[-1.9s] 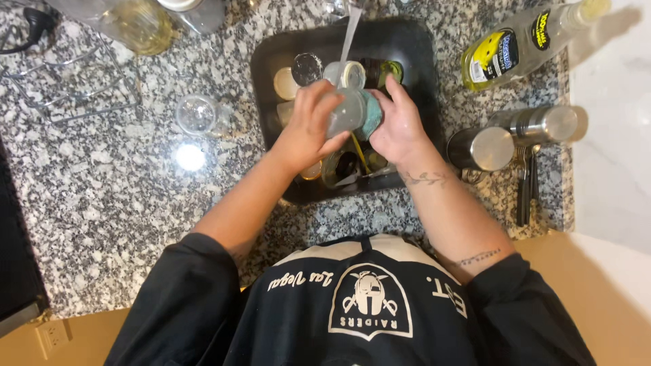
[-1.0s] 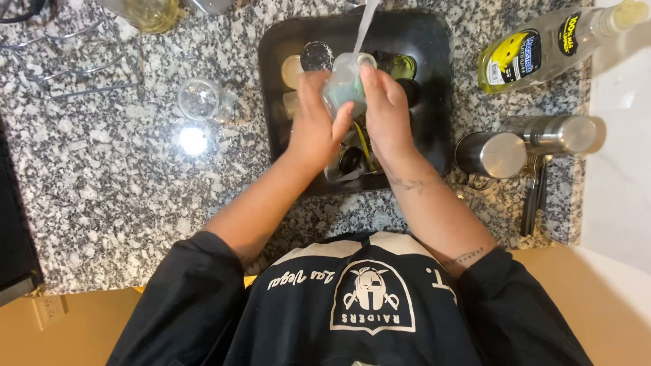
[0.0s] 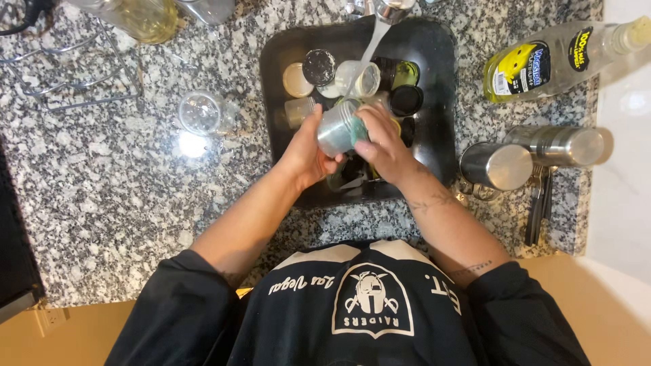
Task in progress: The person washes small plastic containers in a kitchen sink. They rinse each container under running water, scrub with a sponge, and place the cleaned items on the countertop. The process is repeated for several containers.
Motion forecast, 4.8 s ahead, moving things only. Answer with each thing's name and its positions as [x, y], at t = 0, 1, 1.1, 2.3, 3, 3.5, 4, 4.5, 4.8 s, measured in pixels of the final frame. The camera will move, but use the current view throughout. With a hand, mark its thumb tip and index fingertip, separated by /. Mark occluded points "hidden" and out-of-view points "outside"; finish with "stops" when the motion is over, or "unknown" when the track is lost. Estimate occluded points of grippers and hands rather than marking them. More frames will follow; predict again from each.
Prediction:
translucent plastic jar: [338, 128] [354, 136] [359, 124] [356, 107] [336, 96] [345, 90] [353, 100] [354, 101] [360, 92]
teal scouring sponge: [358, 128] [373, 147] [390, 120] [362, 125] [374, 107] [382, 97] [373, 108] [371, 115] [376, 104]
left hand: [319, 103]/[341, 126] [338, 119]/[342, 122] [362, 138]/[345, 107] [344, 84]/[355, 92] [322, 72]/[331, 84] [320, 71]/[326, 78] [338, 96]/[345, 79] [340, 100]/[345, 78] [336, 90]/[343, 76]
right hand: [353, 142]/[350, 123] [365, 147]/[371, 152] [381, 121]/[373, 128] [359, 150]/[362, 108] [335, 111]/[336, 76] [401, 81]/[390, 70] [376, 84]/[366, 68] [375, 87]/[369, 61] [359, 106]/[372, 75]

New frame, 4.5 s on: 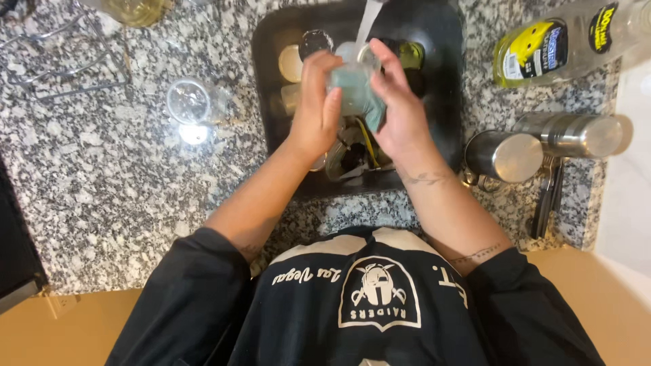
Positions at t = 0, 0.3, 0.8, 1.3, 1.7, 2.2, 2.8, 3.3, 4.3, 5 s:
translucent plastic jar: [351, 88] [358, 79] [354, 81] [351, 85] [347, 89] [359, 101] [353, 101] [341, 76] [357, 79] [343, 78]
teal scouring sponge: [370, 104] [375, 92] [376, 84] [410, 70] [358, 104] [383, 105] [369, 109] [429, 80] [397, 147] [390, 140]
left hand: [335, 88]/[342, 63] [331, 77]/[340, 61] [344, 87]/[342, 63] [334, 74]/[334, 67] [334, 78]/[339, 82] [347, 103]/[345, 84] [362, 119]/[347, 74] [310, 62]/[354, 68] [328, 69]/[368, 73] [318, 61]/[359, 56]
right hand: [374, 73]/[369, 44] [356, 94]/[370, 60] [363, 104]/[373, 67] [408, 79]/[423, 54] [350, 94]/[338, 80] [395, 73]/[387, 68] [378, 76]/[370, 59] [456, 55]/[447, 54] [388, 149]/[392, 138] [376, 134]/[387, 136]

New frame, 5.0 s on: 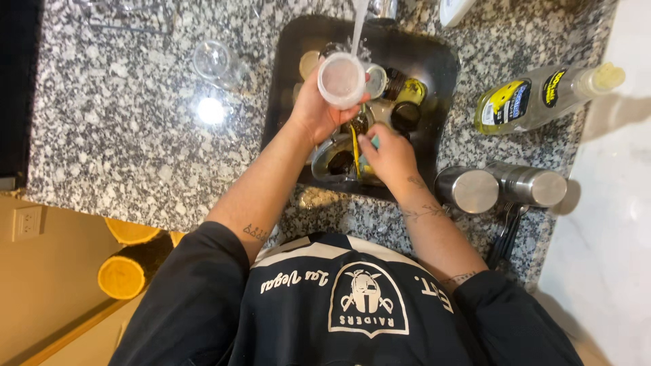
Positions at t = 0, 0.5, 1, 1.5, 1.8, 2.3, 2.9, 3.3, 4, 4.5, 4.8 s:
translucent plastic jar: [342, 79] [345, 86] [343, 98] [342, 100] [336, 101] [321, 98] [331, 121] [323, 136] [326, 148] [340, 152] [339, 151]
teal scouring sponge: [370, 147] [371, 48] [373, 56] [377, 57] [376, 51] [375, 40] [380, 170] [375, 173] [348, 176] [349, 179] [356, 179]
left hand: [324, 58]/[361, 66] [329, 61]/[357, 77] [328, 74]/[352, 90] [332, 79]/[353, 93] [322, 82]/[343, 94] [340, 118]/[321, 74] [345, 154]/[329, 89] [339, 163]/[335, 123] [328, 165]/[324, 113] [327, 136]/[339, 126] [334, 149]/[335, 113]
right hand: [360, 138]/[369, 143] [360, 22]/[361, 8] [361, 23]/[358, 14] [366, 26]/[363, 12] [363, 19]/[373, 7] outside [385, 178]/[393, 151] [375, 175]/[388, 160] [381, 160]/[358, 148] [330, 193]/[345, 155] [335, 185]/[353, 144]

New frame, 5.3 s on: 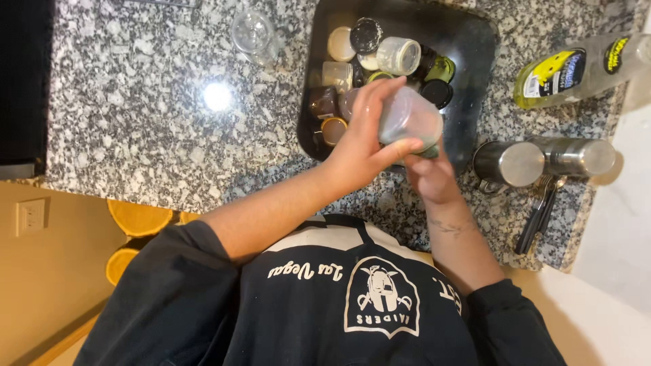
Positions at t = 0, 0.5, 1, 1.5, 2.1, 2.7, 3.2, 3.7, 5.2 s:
translucent plastic jar: [410, 120] [408, 115] [385, 114] [348, 92] [350, 96] [367, 91] [379, 97] [371, 92] [335, 105]
teal scouring sponge: [427, 150] [409, 146] [406, 138] [406, 114] [397, 146] [398, 117] [397, 125] [393, 119] [433, 128]
left hand: [418, 144]/[402, 76] [424, 146]/[409, 72] [381, 108]/[376, 80] [325, 68]/[358, 80] [345, 80]/[381, 106] [347, 91]/[353, 60] [364, 98]/[369, 67] [351, 79]/[366, 66] [335, 84]/[377, 111]
right hand: [405, 155]/[414, 109] [430, 152]/[416, 102] [385, 140]/[397, 119] [404, 124]/[406, 115] [395, 152]/[390, 143] [407, 112]/[397, 97] [406, 102]/[389, 90] [373, 130]/[382, 118] [396, 165]/[403, 165]

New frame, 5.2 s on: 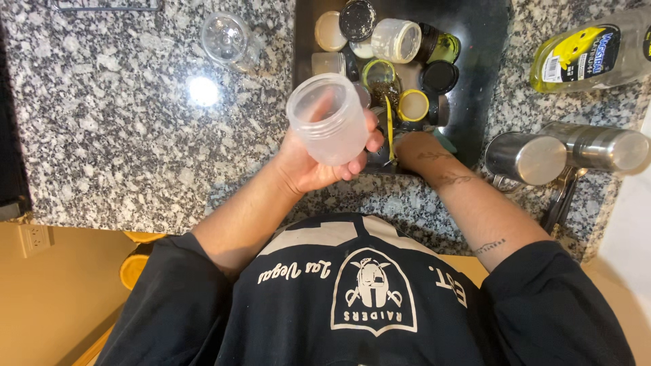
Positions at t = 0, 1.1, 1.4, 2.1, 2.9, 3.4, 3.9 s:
translucent plastic jar: [328, 119] [346, 106] [344, 106] [338, 116] [330, 97] [328, 95] [337, 107]
table knife: hidden [373, 100] [373, 98] [369, 108] [405, 130] [375, 112] [376, 116]
left hand: [325, 95]/[376, 123] [311, 94]/[337, 93] [309, 92]/[349, 90] [312, 87]/[360, 109] [345, 111]/[308, 80] [344, 105]/[308, 78] [362, 127]/[318, 84]
right hand: [398, 157]/[406, 156] [405, 133]/[388, 101] [401, 125]/[384, 99] [398, 129]/[375, 105] [410, 144]/[400, 104] [396, 150]/[383, 119] [392, 151]/[376, 120]

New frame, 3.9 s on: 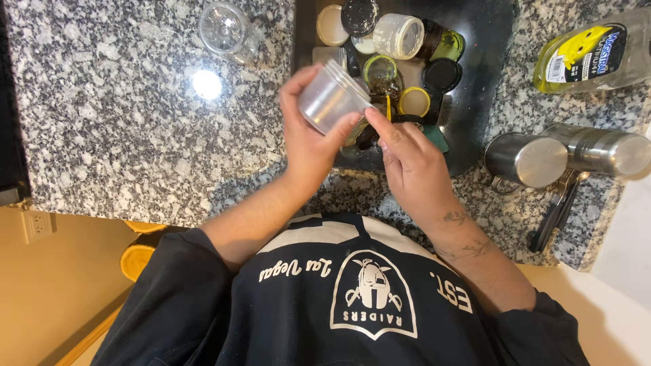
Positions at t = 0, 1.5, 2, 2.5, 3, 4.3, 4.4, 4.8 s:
translucent plastic jar: [333, 99] [350, 109] [355, 119] [357, 121] [355, 128] [351, 134] stops
table knife: [372, 110] [429, 141] [432, 146] [427, 146] [426, 150] [451, 147] [450, 149] [444, 148]
left hand: [356, 120]/[314, 75] [350, 137]/[330, 70] [350, 140]/[339, 79] [346, 133]/[336, 77] [351, 133]/[340, 88] [362, 132]/[344, 116] stops
right hand: [388, 146]/[372, 113] [398, 133]/[391, 122] [396, 137]/[393, 127] [395, 130]/[386, 132] [384, 128]/[384, 137] [390, 119]/[394, 124] [389, 124]/[391, 130] [387, 127]/[390, 132]

